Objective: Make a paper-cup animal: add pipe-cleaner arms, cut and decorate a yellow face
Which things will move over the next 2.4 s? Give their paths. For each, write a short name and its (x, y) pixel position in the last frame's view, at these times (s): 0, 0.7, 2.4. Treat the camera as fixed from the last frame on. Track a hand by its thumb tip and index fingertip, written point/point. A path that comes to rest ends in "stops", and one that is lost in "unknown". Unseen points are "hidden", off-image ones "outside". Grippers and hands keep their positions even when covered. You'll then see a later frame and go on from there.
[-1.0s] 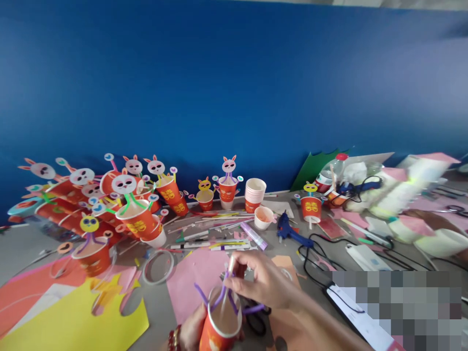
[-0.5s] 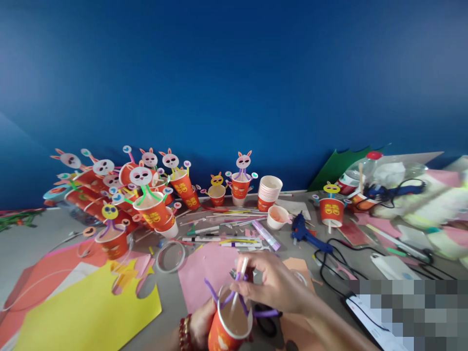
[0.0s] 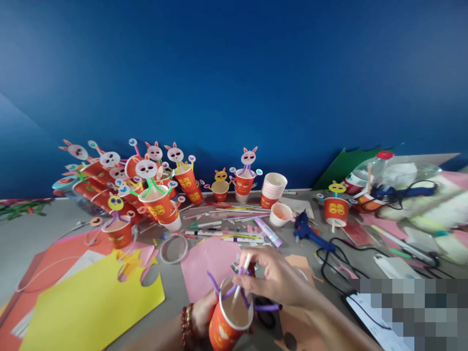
red paper cup with straw and purple pipe-cleaner arms: (232, 318) (230, 315) (222, 317)
left hand: (228, 285)/(251, 309) (219, 285)/(244, 311) (221, 296)/(239, 308)
right hand: (235, 278)/(244, 277) (236, 281)/(242, 278) (249, 304)/(242, 302)

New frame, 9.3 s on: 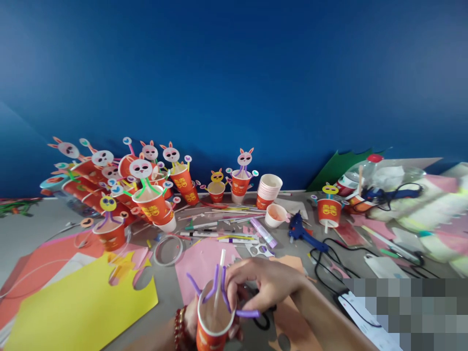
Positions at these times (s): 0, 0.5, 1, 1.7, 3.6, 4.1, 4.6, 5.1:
right hand: (243, 325)/(234, 314) (246, 328)/(235, 314) (239, 317)/(235, 314) (237, 316)/(234, 313) (245, 316)/(231, 298) (241, 293)/(229, 289) (228, 291)/(228, 277) (225, 277)/(233, 274)

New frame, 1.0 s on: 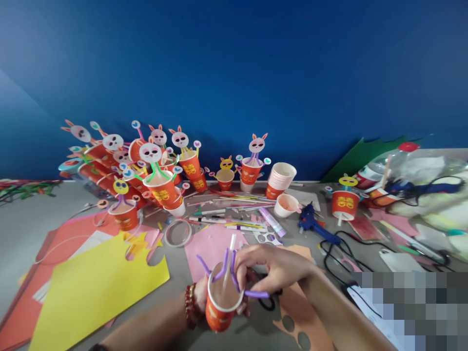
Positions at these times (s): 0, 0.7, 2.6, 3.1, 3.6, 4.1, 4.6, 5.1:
right hand: (249, 300)/(244, 297) (246, 299)/(243, 296) (255, 300)/(240, 282) (250, 278)/(238, 274) (238, 276)/(237, 263) (236, 262)/(243, 260) (236, 256)/(244, 255) (235, 256)/(245, 258)

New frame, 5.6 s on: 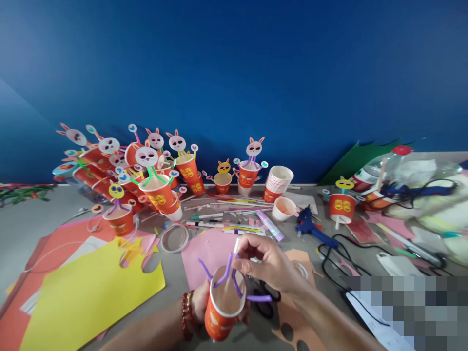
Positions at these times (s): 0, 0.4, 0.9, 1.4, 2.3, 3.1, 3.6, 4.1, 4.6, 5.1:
red paper cup with straw and purple pipe-cleaner arms: (224, 306) (223, 307) (221, 304) (224, 306) (230, 306) (235, 279) (232, 270) (233, 276) (239, 288) (249, 298)
left hand: (223, 268)/(243, 299) (224, 275)/(240, 300) (215, 277)/(239, 299) (214, 289)/(244, 301) (214, 291)/(248, 304) (234, 305)/(242, 261) (228, 289)/(230, 249) (235, 289)/(234, 252) (243, 313)/(235, 261) (252, 334)/(245, 270)
right hand: (232, 267)/(241, 263) (232, 270)/(238, 264) (237, 282)/(235, 270) (239, 283)/(229, 271) (236, 278)/(229, 279) (242, 246)/(234, 247) (243, 287)/(235, 248) (245, 283)/(237, 254) (290, 257)/(268, 240) (257, 262)/(265, 266)

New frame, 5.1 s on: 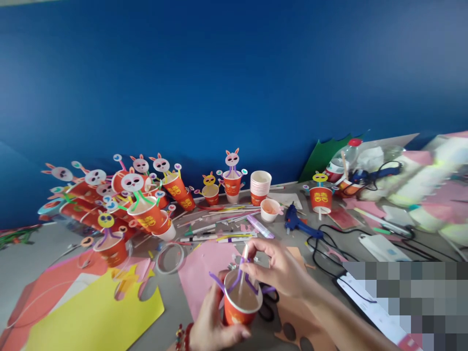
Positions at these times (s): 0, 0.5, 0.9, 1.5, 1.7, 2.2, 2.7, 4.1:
red paper cup with straw and purple pipe-cleaner arms: (241, 300) (239, 300) (231, 295) (225, 282) (220, 298) (214, 327) (225, 303) (226, 310)
left hand: (247, 336)/(238, 275) (243, 332)/(238, 273) (233, 328)/(231, 268) (233, 310)/(229, 264) (214, 318)/(232, 283) (184, 315)/(239, 324) (175, 261)/(201, 255) (221, 250)/(220, 254)
right hand: (242, 263)/(250, 266) (239, 260)/(247, 263) (261, 245)/(251, 246) (235, 297)/(240, 261) (233, 307)/(236, 270) (234, 339)/(214, 278) (231, 303)/(223, 268) (234, 305)/(225, 268)

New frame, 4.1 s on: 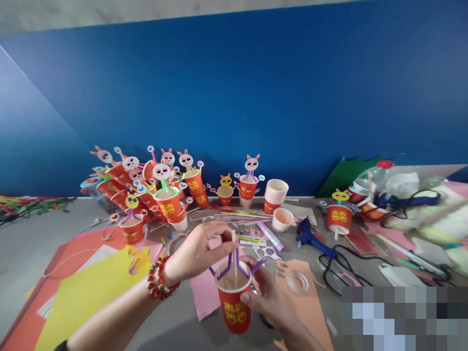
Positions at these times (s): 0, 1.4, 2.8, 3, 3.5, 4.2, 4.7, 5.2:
red paper cup with straw and purple pipe-cleaner arms: (235, 295) (235, 280) (235, 292) (234, 289) (235, 292) (235, 284) stops
left hand: (237, 241)/(234, 245) (230, 290)/(241, 267) (232, 299)/(236, 263) (231, 301)/(234, 261) (230, 307)/(232, 263) (218, 285)/(224, 259) (229, 251)/(230, 242) (238, 249)/(234, 253)
right hand: (242, 294)/(235, 262) (242, 291)/(243, 245) (244, 297)/(231, 261) (244, 299)/(230, 259) (243, 306)/(227, 256) (241, 295)/(231, 255) (235, 301)/(231, 253) (235, 301)/(230, 253)

